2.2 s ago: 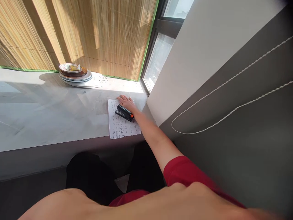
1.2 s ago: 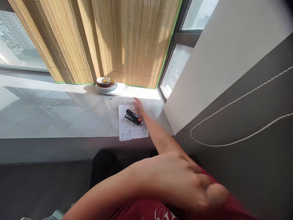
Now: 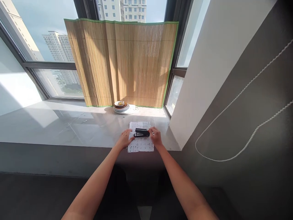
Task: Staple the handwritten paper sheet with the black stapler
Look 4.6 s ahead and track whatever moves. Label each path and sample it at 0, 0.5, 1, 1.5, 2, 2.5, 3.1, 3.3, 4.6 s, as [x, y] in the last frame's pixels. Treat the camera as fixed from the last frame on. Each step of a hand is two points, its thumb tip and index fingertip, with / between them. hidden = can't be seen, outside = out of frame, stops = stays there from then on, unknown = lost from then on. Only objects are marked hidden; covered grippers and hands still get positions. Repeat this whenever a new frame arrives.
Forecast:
black stapler: [142, 133] [141, 133] [140, 133] [140, 130] [135, 134] [138, 130] [139, 131] stops
small strip of staples: hidden hidden hidden hidden hidden [128, 140] hidden hidden [153, 118]
left hand: [134, 137]/[133, 131] [134, 137]/[131, 130] [134, 137]/[131, 130] [128, 130]/[127, 127] [122, 133]/[124, 130] [126, 131]/[132, 130] [122, 132]/[121, 130] [119, 135]/[117, 131] [124, 123]/[126, 123]
right hand: [149, 129]/[148, 132] [149, 129]/[147, 132] [149, 130]/[146, 133] [140, 132]/[139, 129] [138, 135]/[135, 133] [135, 131]/[135, 129] [143, 129]/[142, 128] [152, 124]/[151, 124] [158, 126]/[157, 128]

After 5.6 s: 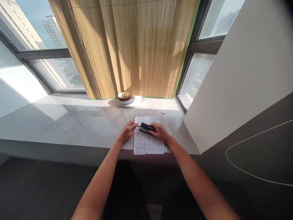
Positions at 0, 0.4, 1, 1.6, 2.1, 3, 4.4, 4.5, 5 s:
black stapler: [148, 129] [149, 130] [148, 129] [151, 126] [145, 131] [171, 133] [165, 132] [165, 132] [174, 129]
left hand: [136, 127]/[140, 124] [137, 128]/[140, 124] [138, 128]/[140, 126] [138, 129]/[139, 130] [137, 131]/[137, 130] [149, 140]/[156, 137] [157, 146]/[164, 140] stops
right hand: [149, 131]/[148, 127] [149, 131]/[148, 128] [149, 132]/[147, 128] [154, 124]/[151, 122] [148, 129]/[145, 126] [171, 133]/[169, 129] [167, 135]/[159, 129] [166, 135]/[158, 129] [176, 132]/[173, 124]

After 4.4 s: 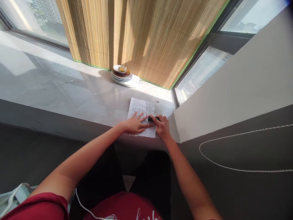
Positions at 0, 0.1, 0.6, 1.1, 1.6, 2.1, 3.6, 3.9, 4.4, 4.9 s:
black stapler: [154, 119] [154, 120] [163, 118] [143, 112] [135, 109] [135, 109] [135, 109] [135, 109] [139, 109] [160, 120]
handwritten paper sheet: [142, 117] [142, 118] [142, 118] [145, 120] [155, 123] [129, 113] [138, 116] stops
left hand: [145, 130]/[153, 126] [145, 130]/[153, 126] [145, 130]/[151, 126] [103, 103]/[105, 100] [89, 100]/[87, 96] [88, 100]/[86, 96] [131, 115]/[134, 108] stops
right hand: [157, 122]/[150, 115] [156, 122]/[150, 115] [166, 121]/[165, 113] [146, 116]/[146, 108] [159, 106]/[158, 103] [128, 96]/[130, 92] [142, 107]/[144, 102] [146, 108]/[145, 105] [142, 113]/[142, 105] [164, 124]/[162, 117]

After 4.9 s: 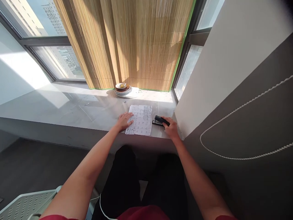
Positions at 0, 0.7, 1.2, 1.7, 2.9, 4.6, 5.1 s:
black stapler: [161, 121] [153, 121] [152, 119] [152, 119] [141, 118] [134, 115] [142, 119]
left hand: [133, 121]/[134, 115] [133, 121]/[134, 115] [134, 121]/[135, 116] [134, 122]/[136, 116] [134, 124]/[134, 119] [127, 111]/[129, 113] [129, 118]/[128, 115]
right hand: [163, 123]/[160, 117] [155, 121]/[150, 116] [153, 121]/[148, 115] [152, 122]/[150, 113] [145, 121]/[144, 115] [140, 119]/[137, 117] [133, 122]/[132, 117]

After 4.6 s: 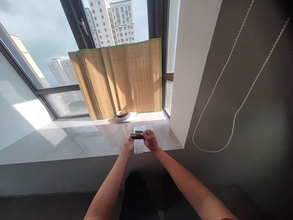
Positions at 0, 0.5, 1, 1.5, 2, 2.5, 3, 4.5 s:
black stapler: [138, 135] [146, 137] stops
left hand: [131, 133]/[133, 134] [135, 137]/[133, 135] [133, 136]/[135, 137] [135, 136]/[135, 140] [133, 134]/[134, 139] [129, 131]/[129, 131] [127, 130]/[130, 128] [136, 134]/[138, 133]
right hand: [144, 137]/[141, 135] [139, 141]/[137, 137] [140, 137]/[139, 139] [159, 127]/[159, 127] [161, 130]/[160, 131] [161, 132]/[161, 133] [160, 131]/[160, 133] [158, 134]/[166, 136]

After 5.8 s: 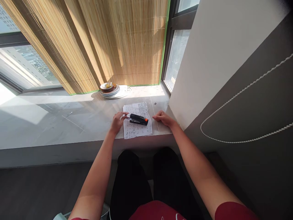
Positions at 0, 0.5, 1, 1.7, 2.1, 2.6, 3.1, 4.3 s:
black stapler: [139, 120] [139, 120] [139, 120] [138, 120] [138, 120] [138, 120] [156, 114] [153, 118]
left hand: [126, 116]/[128, 115] [129, 118]/[130, 117] [129, 119]/[131, 118] [127, 119]/[128, 119] [127, 121]/[128, 118] [130, 126]/[130, 116] [129, 123]/[132, 122] [147, 132]/[151, 124]
right hand: [152, 117]/[162, 119] [152, 117]/[162, 118] [152, 117]/[162, 118] [139, 121]/[141, 115] [138, 123]/[137, 118] [138, 123]/[137, 119] [154, 116]/[155, 111] [152, 120]/[147, 115]

